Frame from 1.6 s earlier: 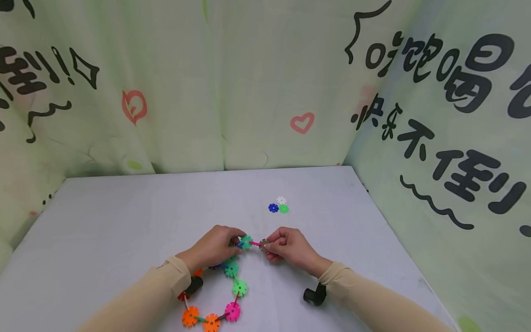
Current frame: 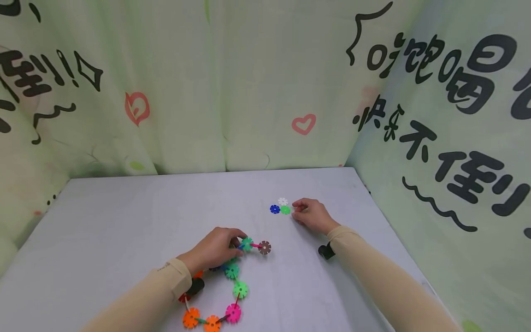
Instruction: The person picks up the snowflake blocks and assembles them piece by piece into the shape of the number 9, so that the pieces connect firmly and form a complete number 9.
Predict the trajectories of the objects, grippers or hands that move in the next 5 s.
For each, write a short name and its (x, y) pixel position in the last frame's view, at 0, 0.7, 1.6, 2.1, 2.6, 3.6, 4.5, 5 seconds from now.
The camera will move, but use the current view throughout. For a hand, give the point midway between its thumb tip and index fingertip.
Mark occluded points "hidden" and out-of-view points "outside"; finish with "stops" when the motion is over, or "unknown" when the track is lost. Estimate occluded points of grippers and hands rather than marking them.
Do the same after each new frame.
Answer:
light green snowflake block: (285, 210) (282, 211) (283, 211) (280, 241) (274, 249) (271, 246) (272, 251) (272, 252)
right hand: (299, 210) (294, 211) (294, 211) (289, 241) (284, 250) (280, 248) (288, 233) (276, 209)

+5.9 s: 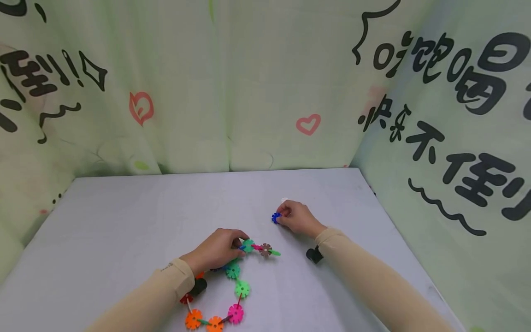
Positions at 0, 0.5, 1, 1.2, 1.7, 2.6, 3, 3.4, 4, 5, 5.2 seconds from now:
blue snowflake block: (276, 218) (289, 246) (286, 254) (285, 256) (283, 256) (282, 255) (282, 253) (285, 249) (281, 249) (278, 251) (277, 252)
left hand: (255, 246) (255, 245) (254, 244) (254, 244) (255, 244) (255, 245) (255, 245) (260, 244) (266, 247) stops
right hand: (285, 217) (298, 244) (294, 251) (293, 253) (292, 253) (290, 250) (290, 250) (292, 246) (288, 247) (285, 248) (284, 248)

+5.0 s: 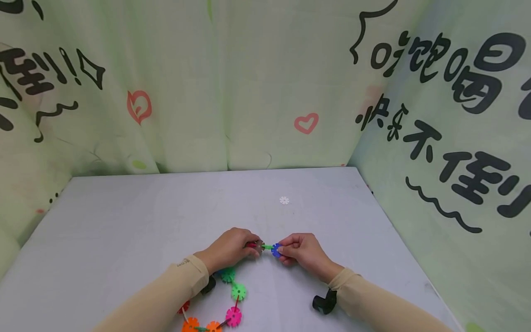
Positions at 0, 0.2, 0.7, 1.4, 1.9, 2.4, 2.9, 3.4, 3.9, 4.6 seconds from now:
white snowflake block: (285, 200) (285, 200) (285, 200) (285, 200) (284, 200) (285, 202) (288, 228) (286, 245) (289, 247) (288, 248)
right hand: (284, 247) (283, 247) (285, 247) (296, 211) (292, 200) (293, 203) (297, 227) (294, 246) stops

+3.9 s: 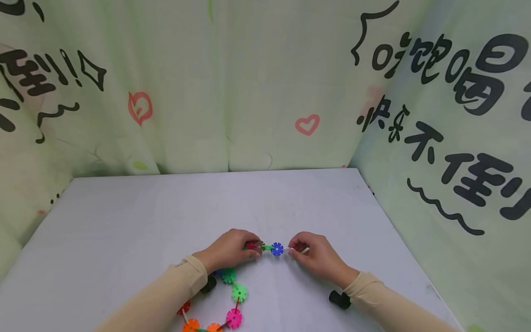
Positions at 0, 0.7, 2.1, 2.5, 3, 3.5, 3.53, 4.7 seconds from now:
multicolored snowflake block chain: (229, 276) (230, 277) (229, 277) (228, 277) (226, 276) (230, 265) (231, 264) (240, 260)
brown snowflake block: (261, 246) (262, 247) (261, 249) (261, 252) (259, 253) (264, 250) (265, 251) (274, 254)
light green snowflake block: (268, 247) (269, 248) (269, 251) (269, 253) (268, 255) (272, 254) (272, 254) (282, 260)
blue snowflake block: (277, 249) (278, 251) (277, 253) (277, 256) (276, 256) (279, 260) (279, 260) (290, 268)
white snowflake block: (288, 248) (287, 250) hidden hidden hidden hidden hidden (299, 276)
left hand: (267, 247) (269, 248) (268, 250) (254, 252) (233, 264) (232, 257) (232, 256) (220, 251)
right hand: (296, 248) (294, 250) (280, 250) (280, 252) (278, 253) (281, 252) (281, 251) (274, 244)

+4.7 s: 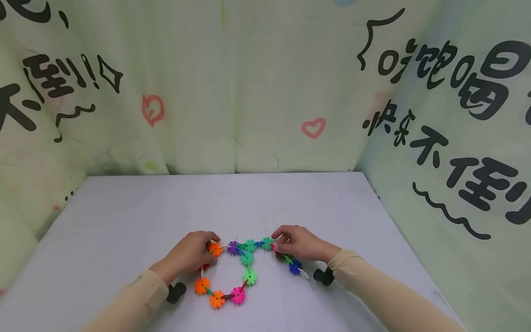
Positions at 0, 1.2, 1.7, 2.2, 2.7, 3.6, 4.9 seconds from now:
multicolored snowflake block chain: (246, 259) (254, 252) (255, 249) (258, 246) (259, 244) (259, 245) (262, 250)
brown snowflake block: (280, 254) (285, 260) (287, 261) (288, 264) (283, 268) (273, 276) (268, 285)
light green snowflake block: (288, 260) (289, 268) (290, 269) (292, 272) (283, 277) (270, 285) (263, 293)
blue snowflake block: (295, 267) (294, 277) (295, 278) (295, 282) (284, 289) (267, 296) (257, 304)
white snowflake block: (304, 275) (300, 288) (300, 290) (299, 295) (286, 302) (263, 310) (250, 317)
left hand: (227, 250) (221, 252) (220, 249) (226, 248) (229, 239) (236, 238) (239, 234)

